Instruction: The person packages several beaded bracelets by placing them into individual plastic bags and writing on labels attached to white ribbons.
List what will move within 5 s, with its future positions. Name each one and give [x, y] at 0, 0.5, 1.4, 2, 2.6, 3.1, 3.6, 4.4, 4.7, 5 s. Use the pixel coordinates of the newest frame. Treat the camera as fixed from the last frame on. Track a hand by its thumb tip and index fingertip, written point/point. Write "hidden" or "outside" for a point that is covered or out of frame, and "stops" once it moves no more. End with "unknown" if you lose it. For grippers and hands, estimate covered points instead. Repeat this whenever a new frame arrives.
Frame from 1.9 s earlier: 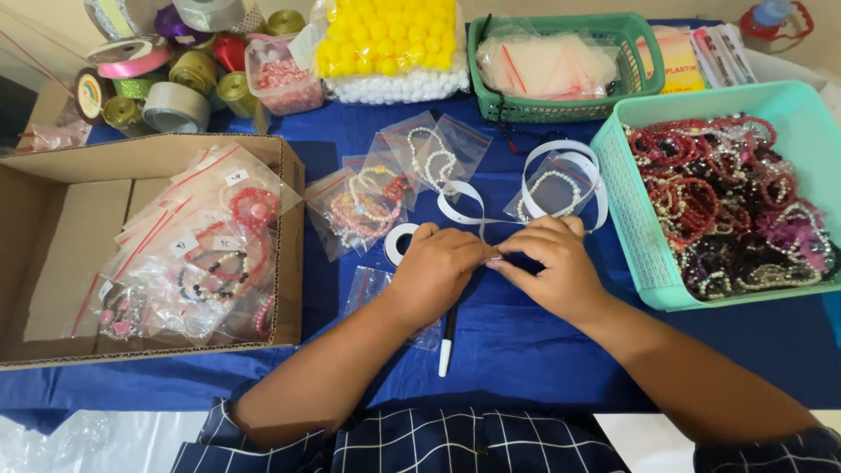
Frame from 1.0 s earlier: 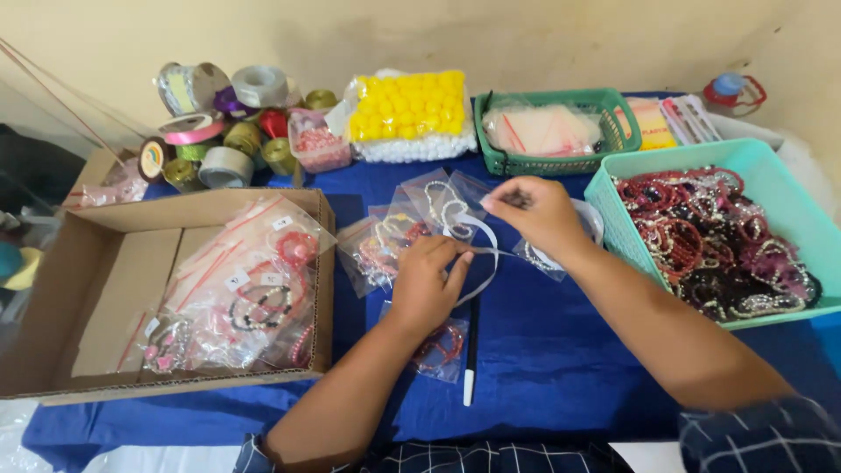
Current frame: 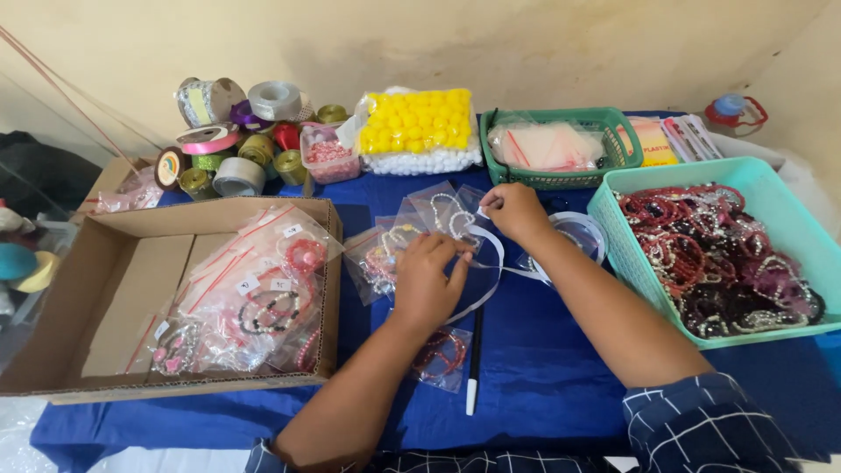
black marker with white cap: [474, 361] [474, 361] [474, 361] [474, 361] [474, 361] [517, 369] [577, 283] [560, 290] stops
white label roll with trailing strip: [486, 264] [482, 289] [482, 289] [482, 289] [489, 291] [492, 285] [496, 303] [496, 295] stops
bag with white and pink bracelets: [438, 213] [460, 215] [403, 229] [291, 283] [313, 322] stops
small white number sticker: [482, 210] [488, 209] [389, 234] [296, 257] [332, 285] stops
left hand: [467, 257]/[468, 255] [471, 214]/[453, 196] [379, 244]/[376, 211] [262, 270]/[228, 235] [460, 306]/[461, 284] [482, 310]/[484, 303] [480, 308]/[493, 300] stops
right hand: [484, 210]/[484, 205] [498, 216]/[488, 212] [490, 207]/[490, 194] [493, 233]/[495, 217] [511, 351]/[481, 334] [527, 369]/[507, 351] [531, 292]/[529, 284] [517, 296]/[521, 289] stops

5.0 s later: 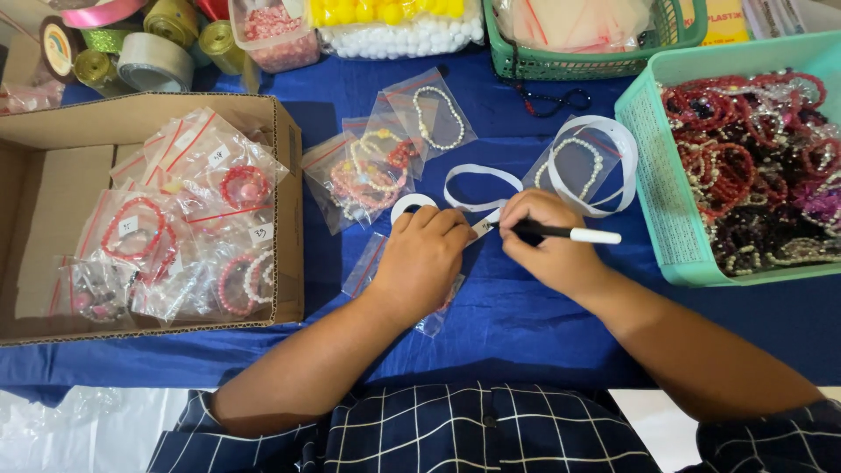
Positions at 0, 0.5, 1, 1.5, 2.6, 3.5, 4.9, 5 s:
black marker with white cap: [559, 233] [460, 304] stops
white label roll with trailing strip: [481, 226] [479, 216] [474, 217] [469, 206] [489, 204] [449, 188] stops
bag with white pearl bracelet: [432, 116] [432, 116] [432, 116] [432, 116] [432, 116] [442, 118] [488, 225] [487, 224]
small white number sticker: hidden hidden [480, 248] [488, 241] [516, 246] [511, 242] [493, 228] [490, 228]
left hand: [457, 253]/[473, 237] [456, 237]/[464, 230] [474, 247]/[478, 242] [466, 244]/[484, 240] [480, 184]/[477, 153] [439, 119]/[414, 93] [479, 215]/[496, 208] [480, 216]/[497, 210]
right hand: [504, 235]/[512, 228] [513, 277]/[491, 260] [483, 254]/[497, 236] [491, 249]/[493, 234] [514, 245]/[525, 244] [511, 242]/[516, 236] [505, 235]/[507, 225] [501, 235]/[503, 223]

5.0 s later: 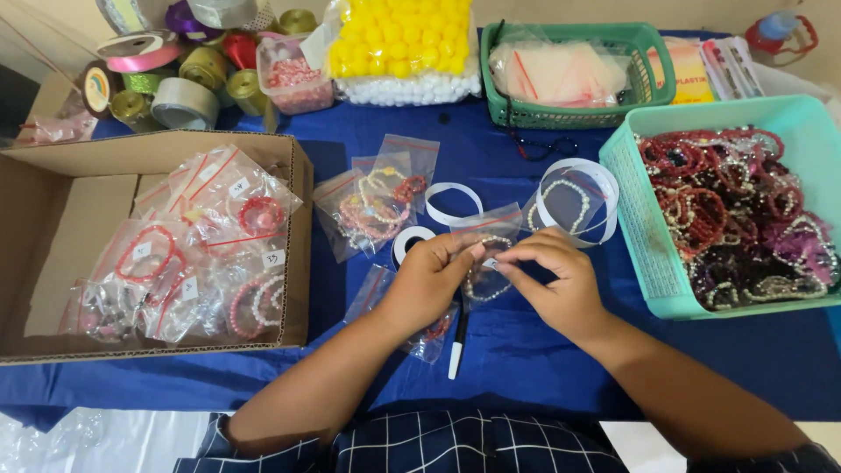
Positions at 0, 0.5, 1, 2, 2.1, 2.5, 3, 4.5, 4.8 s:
black marker with white cap: [459, 336] [459, 336] [459, 336] [459, 336] [459, 336] [459, 336] [459, 336] [549, 290] [539, 286]
white label roll with trailing strip: [449, 221] [449, 221] [449, 221] [449, 221] [449, 221] [449, 221] [469, 227] [485, 258] [482, 260]
bag with white pearl bracelet: [488, 259] [486, 262] [485, 264] [225, 194] [214, 207] stops
small white number sticker: [490, 263] [494, 263] [490, 267] [230, 189] [212, 198] stops
left hand: [481, 251]/[496, 246] [487, 270]/[490, 244] [480, 265]/[478, 234] [462, 248]/[463, 211] [459, 253]/[466, 220] [455, 248]/[459, 206] [458, 267]/[450, 252] [473, 267]/[473, 260] [471, 266]/[472, 263]
right hand: [501, 269]/[502, 258] [504, 264]/[526, 234] [507, 267]/[515, 234] [278, 187]/[269, 164] [276, 193]/[268, 161] [437, 253]/[435, 241] [494, 314]/[467, 299] [496, 278]/[502, 271] [494, 279]/[498, 271]

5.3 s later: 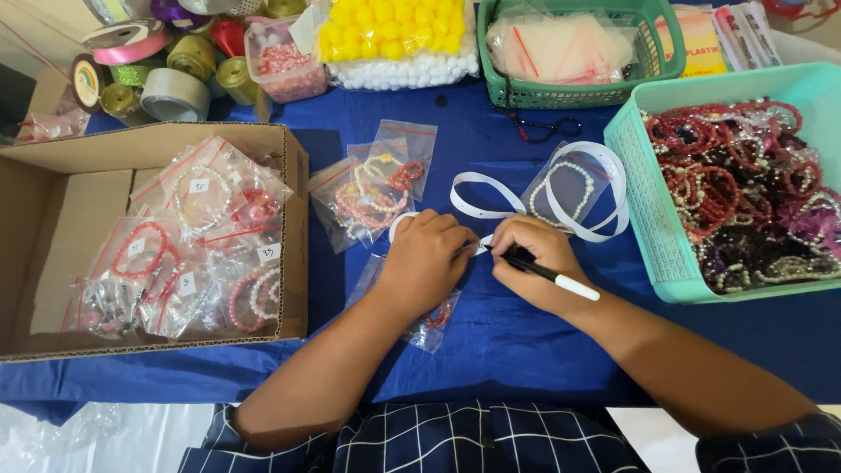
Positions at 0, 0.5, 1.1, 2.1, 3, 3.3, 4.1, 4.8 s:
black marker with white cap: [544, 272] [461, 318] stops
white label roll with trailing strip: [482, 243] [484, 238] [486, 230] [487, 201] stops
bag with small red bracelet: [406, 160] [406, 160] [406, 160] [406, 160] [422, 148] [429, 127] [452, 231] [454, 228]
small white number sticker: hidden hidden [489, 253] [522, 260] [516, 256] [506, 250] [459, 197] [460, 196]
left hand: [473, 252]/[471, 247] [471, 245]/[465, 248] [481, 255]/[490, 250] [460, 200]/[449, 180] [427, 158]/[380, 108] [432, 135]/[415, 113] [452, 205]/[467, 201] [449, 204]/[458, 198]
right hand: [496, 263]/[502, 255] [507, 279]/[491, 270] [490, 260]/[501, 245] [523, 259]/[538, 257] [515, 258]/[525, 254] [510, 256]/[514, 247] [466, 201]/[468, 192] [477, 194]/[482, 160]

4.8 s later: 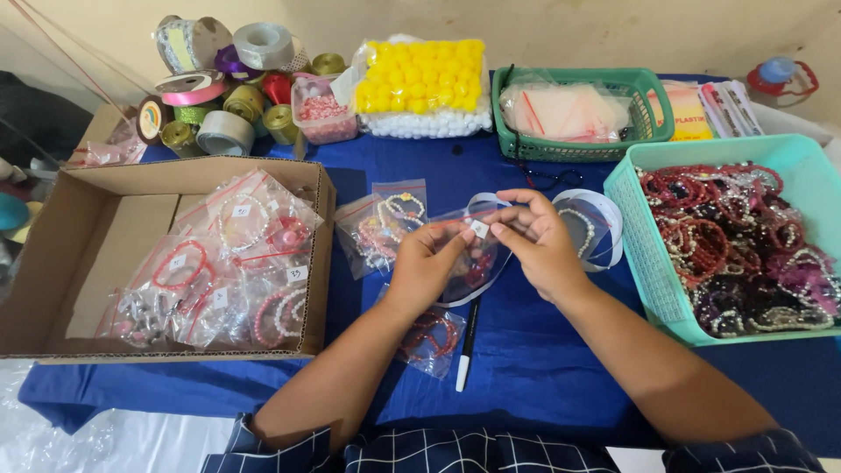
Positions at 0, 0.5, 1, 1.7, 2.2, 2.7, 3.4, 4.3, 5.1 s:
black marker with white cap: [468, 344] [468, 344] [468, 344] [468, 344] [468, 344] [587, 272] [564, 276] [554, 282] [552, 280]
white label roll with trailing strip: [484, 201] [484, 201] [484, 201] [479, 243] [490, 253] [491, 267] [490, 272] [488, 265] [489, 265]
bag with small red bracelet: [472, 258] [493, 192] [288, 250] [257, 295] stops
small white number sticker: [478, 229] [489, 161] [273, 215] [228, 257] stops
left hand: [468, 236]/[476, 230] [450, 241]/[464, 207] [475, 253]/[472, 211] [447, 244]/[455, 229] [462, 310]/[459, 296] [473, 277]/[473, 273] [477, 285]/[488, 278] [475, 272]/[476, 269] [475, 272]/[477, 266]
right hand: [494, 228]/[499, 198] [510, 215]/[514, 192] [322, 271]/[324, 239] [488, 305]/[476, 293] [496, 330]/[473, 317] [537, 274]/[543, 258] [533, 264]/[515, 254] [503, 278]/[511, 271] [506, 277]/[513, 272]

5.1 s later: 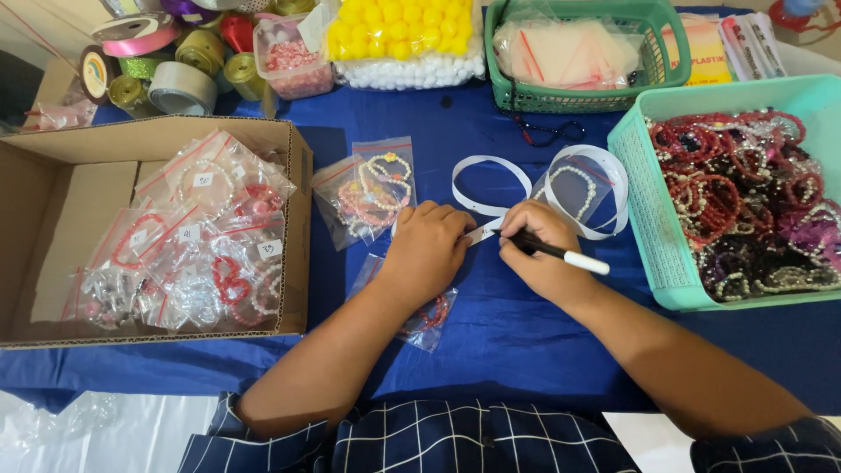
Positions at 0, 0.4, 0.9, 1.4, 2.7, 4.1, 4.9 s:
black marker with white cap: [552, 250] [453, 316] stops
white label roll with trailing strip: [482, 231] [484, 227] [488, 215] [487, 216] [456, 216] stops
bag with white bracelets and yellow charm: [385, 179] [385, 179] [385, 179] [385, 179] [429, 168] [493, 240] [417, 173]
small white number sticker: hidden hidden [490, 243] [494, 232] [505, 227] [504, 234] [435, 157]
left hand: [467, 239]/[470, 232] [468, 234]/[470, 233] [478, 248]/[490, 239] [469, 243]/[482, 232] [435, 176]/[399, 126] [492, 238]/[494, 209] [450, 210]/[451, 177]
right hand: [501, 244]/[508, 238] [499, 274]/[486, 267] [489, 252]/[502, 237] [506, 238]/[508, 231] [509, 236]/[514, 225] [513, 237]/[538, 202] [455, 195]/[448, 168]

